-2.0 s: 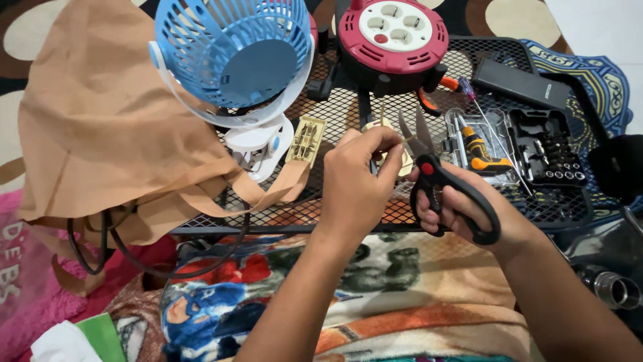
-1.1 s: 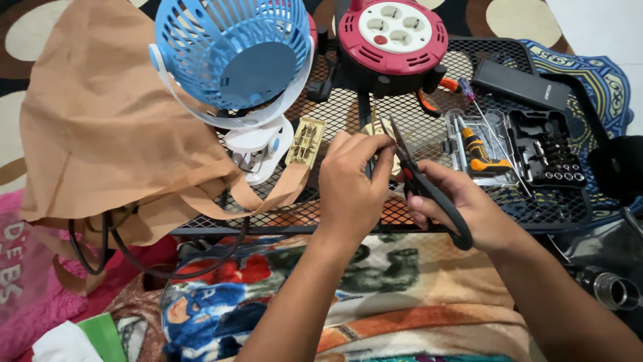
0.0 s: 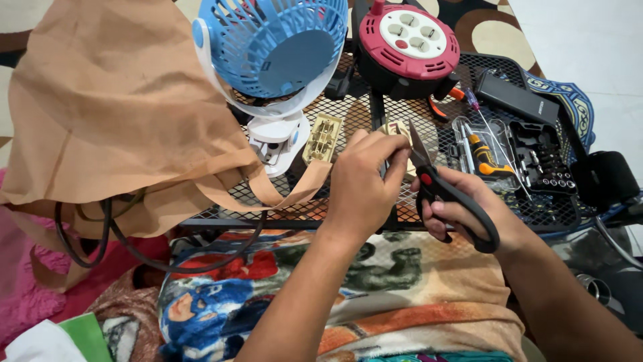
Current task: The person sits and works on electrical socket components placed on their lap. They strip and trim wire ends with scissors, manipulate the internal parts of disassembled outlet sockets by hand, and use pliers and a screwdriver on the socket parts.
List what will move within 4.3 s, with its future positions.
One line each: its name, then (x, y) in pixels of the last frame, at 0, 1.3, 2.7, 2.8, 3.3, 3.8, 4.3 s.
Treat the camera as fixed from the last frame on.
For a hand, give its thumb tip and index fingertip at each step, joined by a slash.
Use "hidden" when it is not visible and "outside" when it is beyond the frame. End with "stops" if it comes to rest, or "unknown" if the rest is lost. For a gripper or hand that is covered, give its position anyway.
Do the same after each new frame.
black scissors with red pivot: (438, 190) (450, 197) (447, 197) (448, 199) (445, 191) (451, 189) (457, 197)
left hand: (405, 153)/(405, 146) (412, 146)/(409, 140) (412, 156)/(410, 167) (411, 155)/(408, 165) (405, 149)/(404, 155) (412, 155)/(411, 163) (407, 154)/(411, 154)
right hand: (432, 210)/(415, 188) (440, 218)/(428, 206) (443, 221)/(424, 208) (445, 221)/(425, 209) (444, 212)/(424, 203) (452, 208)/(428, 197) (451, 219)/(436, 212)

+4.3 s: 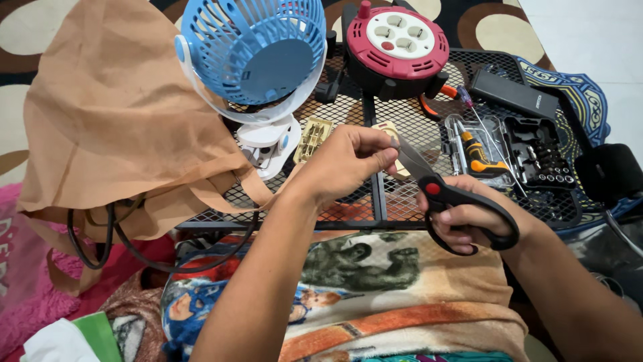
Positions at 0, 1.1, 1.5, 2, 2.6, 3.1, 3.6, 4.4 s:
black scissors with red pivot: (446, 197) (423, 153) stops
black electrical cable with exposed wire ends: (383, 148) (375, 148) (396, 154) (410, 162) (407, 161) (404, 161) (394, 156) (390, 151)
left hand: (396, 155)/(401, 155) (388, 147)/(394, 147) (404, 155)/(402, 157) (417, 164)/(413, 166) (412, 165)/(410, 166) (412, 164)/(412, 166) (403, 157)/(401, 156) (398, 152)/(395, 156)
right hand: (442, 219)/(428, 212) (426, 153)/(429, 135) (415, 164)/(419, 151) (429, 168)/(426, 165) (427, 163)/(423, 169) (426, 166)/(424, 160) (419, 158)/(419, 148) (442, 178)/(451, 160)

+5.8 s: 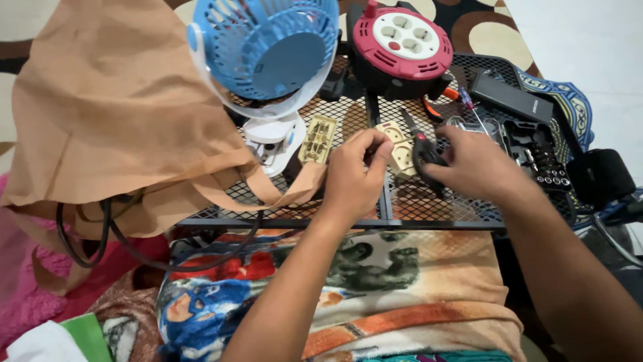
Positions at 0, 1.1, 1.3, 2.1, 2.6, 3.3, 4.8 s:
black scissors with red pivot: (426, 151) (419, 184) (419, 183) (421, 181) (427, 183) (452, 190) (438, 192)
black electrical cable with exposed wire ends: (380, 147) (382, 149) (382, 149) (379, 151) (377, 149) (400, 142) (382, 145)
left hand: (391, 142)/(387, 144) (392, 144)/(389, 150) (391, 145)/(390, 151) (390, 149)/(388, 148) (387, 145)/(385, 148) (417, 147)/(424, 146) (397, 152)/(399, 151)
right hand: (429, 168)/(440, 136) (431, 190)/(410, 177) (429, 192)/(409, 177) (417, 197)/(408, 184) (425, 205)/(414, 191) (447, 210)/(426, 193) (435, 212)/(418, 199)

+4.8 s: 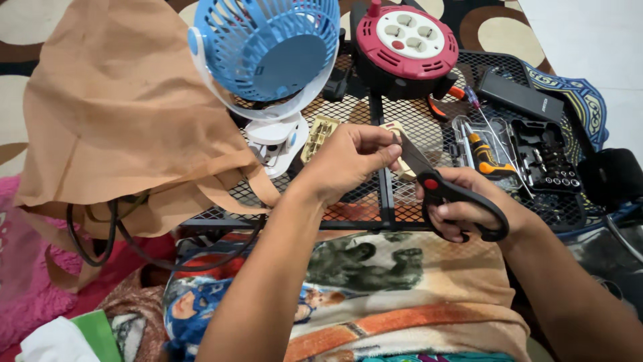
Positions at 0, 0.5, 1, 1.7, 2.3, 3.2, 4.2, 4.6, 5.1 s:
black scissors with red pivot: (442, 193) (438, 191) (455, 197) (451, 169) (434, 167) stops
black electrical cable with exposed wire ends: (386, 146) (389, 149) (394, 149) (369, 144) (387, 159) (405, 154) (418, 159) (415, 159) (409, 159)
left hand: (400, 152)/(402, 152) (402, 156)/(404, 157) (409, 157)/(411, 155) (383, 144)/(384, 145) (398, 161)/(400, 154) (410, 157)/(404, 161) (429, 162)/(428, 161) (425, 164)/(424, 164) (417, 163)/(418, 163)
right hand: (439, 214)/(422, 200) (438, 206)/(417, 196) (461, 214)/(433, 205) (443, 186)/(444, 158) (429, 161)/(423, 136) (416, 157)/(422, 153) (434, 155)/(437, 149) (429, 160)/(426, 152) (422, 162)/(419, 155)

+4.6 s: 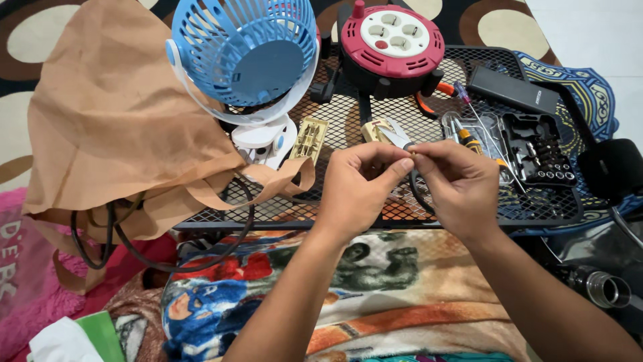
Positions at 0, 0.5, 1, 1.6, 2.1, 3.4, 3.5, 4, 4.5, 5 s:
black scissors with red pivot: (421, 168) (421, 168) (421, 168) (421, 168) (424, 162) (461, 195) (457, 191) (444, 190) stops
black electrical cable with exposed wire ends: (402, 158) (396, 157) (387, 157) (370, 146) (370, 146) (386, 146) (389, 148) stops
left hand: (410, 162)/(410, 163) (403, 162)/(404, 161) (391, 159)/(392, 159) (380, 142)/(381, 147) (380, 143)/(382, 146) (399, 142)/(393, 143) (401, 145)/(396, 147) (401, 148)/(397, 151) (402, 146)/(398, 150) (405, 145)/(401, 147)
right hand: (417, 157)/(413, 150) (411, 160)/(406, 153) (419, 151)/(408, 145) (438, 192)/(452, 159) (442, 182)/(455, 143) (481, 199)/(432, 198) (475, 196)/(426, 196) (451, 199)/(417, 186) (432, 202)/(415, 185) (438, 201)/(418, 185)

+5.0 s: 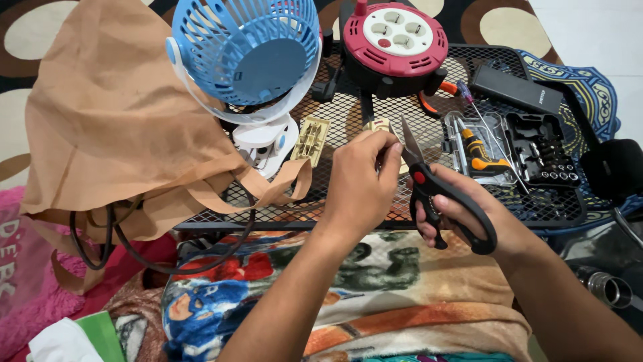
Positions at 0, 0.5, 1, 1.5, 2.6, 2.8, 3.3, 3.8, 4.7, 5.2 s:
black scissors with red pivot: (433, 190) (430, 189) (424, 189) (426, 189) (445, 195) (441, 196) (436, 193) (429, 200) (447, 198) (450, 197)
black electrical cable with exposed wire ends: (388, 150) (387, 149) (380, 150) (383, 148) (394, 147) (389, 146) (384, 146) (375, 146) (391, 147) (403, 147)
left hand: (399, 146)/(396, 148) (397, 147)/(392, 150) (388, 147)/(383, 155) (392, 147)/(385, 153) (402, 150)/(396, 152) (397, 147)/(391, 151) (392, 158)/(391, 160) (384, 154)/(379, 155) (391, 163)/(395, 157) (413, 155)/(407, 152)
right hand: (435, 202)/(415, 186) (433, 203)/(418, 191) (429, 202)/(414, 188) (430, 206)/(416, 189) (440, 213)/(424, 201) (437, 214)/(423, 204) (442, 210)/(428, 199) (442, 218)/(427, 203) (448, 218)/(431, 204) (448, 218)/(429, 195)

